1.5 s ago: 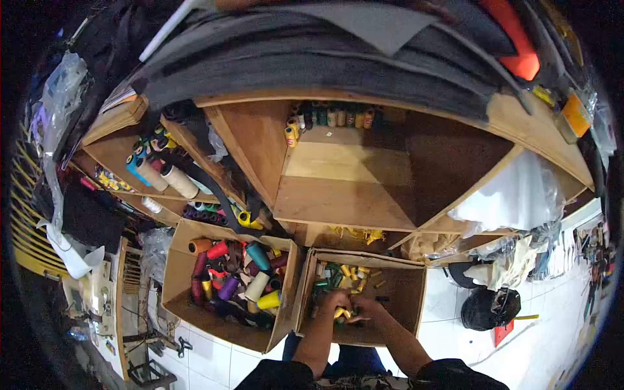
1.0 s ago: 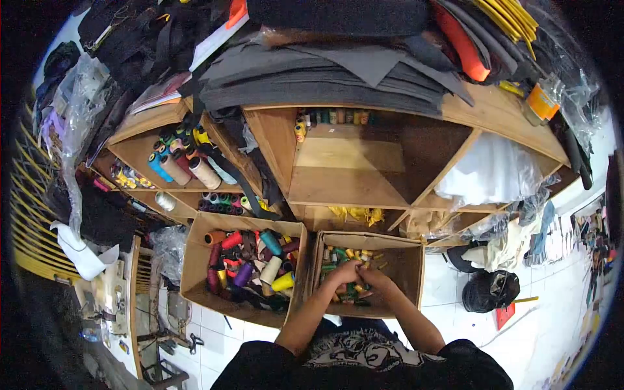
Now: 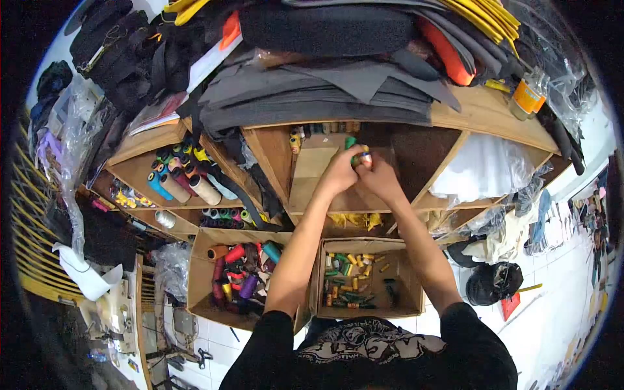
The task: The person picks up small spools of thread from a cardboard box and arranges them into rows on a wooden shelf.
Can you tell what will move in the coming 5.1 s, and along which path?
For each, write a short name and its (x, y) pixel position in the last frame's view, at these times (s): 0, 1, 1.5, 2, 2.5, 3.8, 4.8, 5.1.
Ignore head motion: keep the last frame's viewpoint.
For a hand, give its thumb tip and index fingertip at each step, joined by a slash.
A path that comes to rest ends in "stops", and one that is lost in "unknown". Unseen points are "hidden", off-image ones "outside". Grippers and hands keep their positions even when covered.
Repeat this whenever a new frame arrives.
handful of small thread spools: (358, 153) (344, 169) hidden hidden hidden hidden hidden hidden
pinkish-brown thread spool: hidden hidden (376, 181) (381, 169) (354, 170) (330, 135) (307, 132) (312, 134)
left hand: (358, 172)/(365, 154) (339, 176)/(324, 149) (336, 173)/(323, 154) (335, 172)/(324, 155) (335, 171)/(322, 154) stops
right hand: (358, 167)/(365, 162) (360, 173)/(368, 161) (393, 164)/(386, 172) (379, 172)/(376, 168) (355, 178)/(363, 165) (340, 132)/(340, 128) (311, 133)/(312, 125) (317, 133)/(320, 124)

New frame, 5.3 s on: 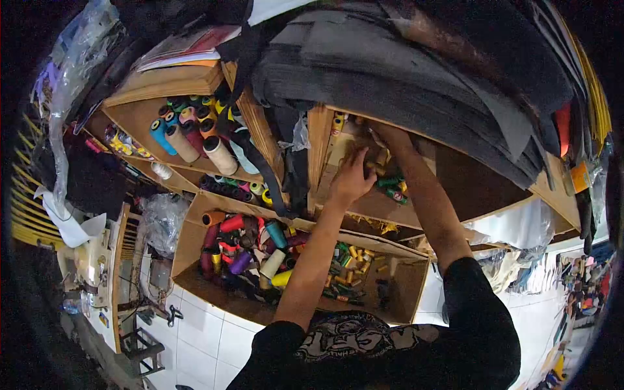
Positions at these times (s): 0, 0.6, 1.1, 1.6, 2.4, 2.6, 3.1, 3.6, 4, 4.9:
tan thread spool: (383, 157) (380, 148) (377, 130) hidden hidden hidden hidden hidden hidden hidden
thick yellow thread spool: hidden hidden hidden hidden (422, 153) (443, 164) (466, 204) (439, 270) (424, 270) (418, 240)
left hand: (372, 171)/(363, 145) (372, 172)/(364, 147) (371, 172)/(360, 148) (371, 171)/(364, 146) (375, 163)/(370, 140) (431, 179)/(425, 150) (433, 242)/(437, 237) (424, 266)/(424, 256) (427, 268)/(431, 262) (420, 254)/(417, 258)
right hand: (364, 115)/(371, 103) (385, 154)/(377, 143) (375, 130)/(381, 117) (368, 121)/(373, 114) (432, 169)/(442, 157) (453, 187)/(464, 168) (465, 230)/(476, 216) (436, 271)/(444, 257) (446, 286)/(443, 266) (420, 271)/(424, 271)

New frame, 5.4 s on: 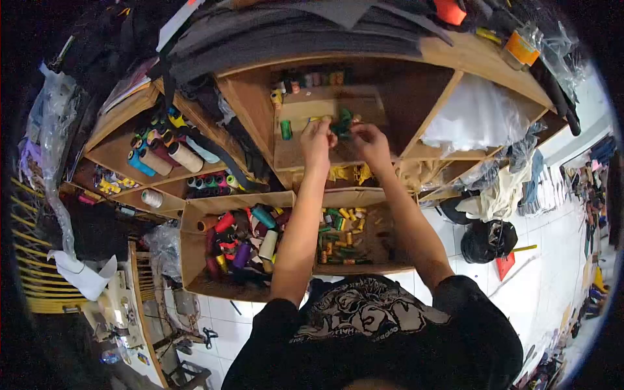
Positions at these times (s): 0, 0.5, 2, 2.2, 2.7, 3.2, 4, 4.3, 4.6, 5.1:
thick yellow thread spool: (336, 148) (322, 140) (340, 85) (313, 87) hidden hidden hidden hidden hidden hidden
left hand: (328, 119)/(331, 125) (295, 133)/(297, 132) (294, 134)/(287, 126) stops
right hand: (354, 139)/(354, 133) (339, 151)/(338, 137) (338, 93)/(341, 87) (311, 87)/(317, 79) (302, 91)/(307, 82) (330, 92)/(330, 79) (325, 84)/(327, 78) (309, 80)/(311, 71) (307, 82)/(308, 72) (324, 114)/(318, 104)

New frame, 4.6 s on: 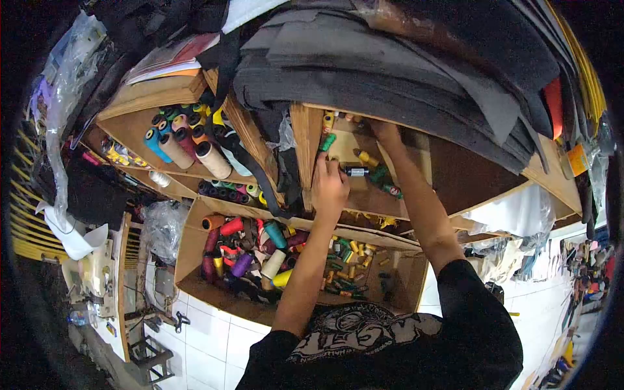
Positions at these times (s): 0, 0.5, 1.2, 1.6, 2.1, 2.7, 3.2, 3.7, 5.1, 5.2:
green thread spool: (378, 173) (378, 173) (389, 127) hidden hidden hidden hidden hidden hidden hidden
green thread spool with label: (392, 190) (392, 190) (392, 190) (392, 190) (392, 190) (392, 190) (392, 190) (410, 190) hidden hidden
right hand: (365, 114)/(369, 103) (379, 159)/(374, 146) (383, 129)/(391, 117) (372, 129)/(374, 124) unknown

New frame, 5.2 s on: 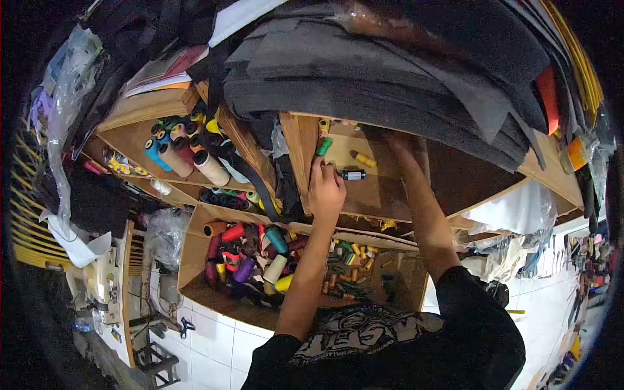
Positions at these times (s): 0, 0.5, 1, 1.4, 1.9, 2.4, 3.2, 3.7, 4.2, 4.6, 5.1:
orange-yellow thread spool with label: (428, 198) (428, 198) (429, 189) (404, 177) (408, 144) hidden hidden hidden hidden hidden hidden
bright green thread spool: (324, 146) (324, 146) (324, 146) (324, 146) (324, 146) (324, 146) (324, 146) (324, 146) (323, 150) (350, 142) hidden
right hand: (381, 123)/(388, 112) (418, 160)/(422, 150) (418, 196)/(421, 195) (401, 181)/(409, 180) (402, 148)/(409, 148) (385, 126)/(393, 125) (384, 125)/(392, 122) (387, 127)/(396, 123) (333, 158)/(323, 146) (356, 140)/(353, 133) (417, 132)/(427, 124)

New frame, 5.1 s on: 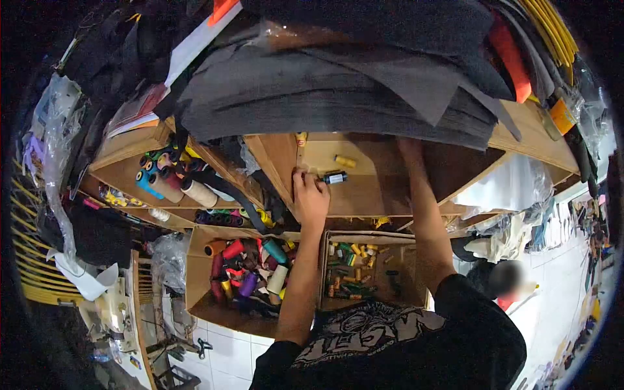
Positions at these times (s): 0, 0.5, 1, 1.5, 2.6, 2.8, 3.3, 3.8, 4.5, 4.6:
dark blue thread spool with white label: (335, 177) (335, 177) (335, 177) (335, 177) (335, 177) (334, 179) (375, 160) hidden hidden hidden
right hand: (394, 125)/(403, 116) (383, 118)/(392, 110) (378, 125)/(387, 116) (379, 125)/(389, 117) (355, 160)/(357, 146) (342, 188)/(340, 170) (383, 152)/(383, 155) (394, 121)/(401, 110) (385, 120)/(393, 112) (384, 121)/(392, 114)

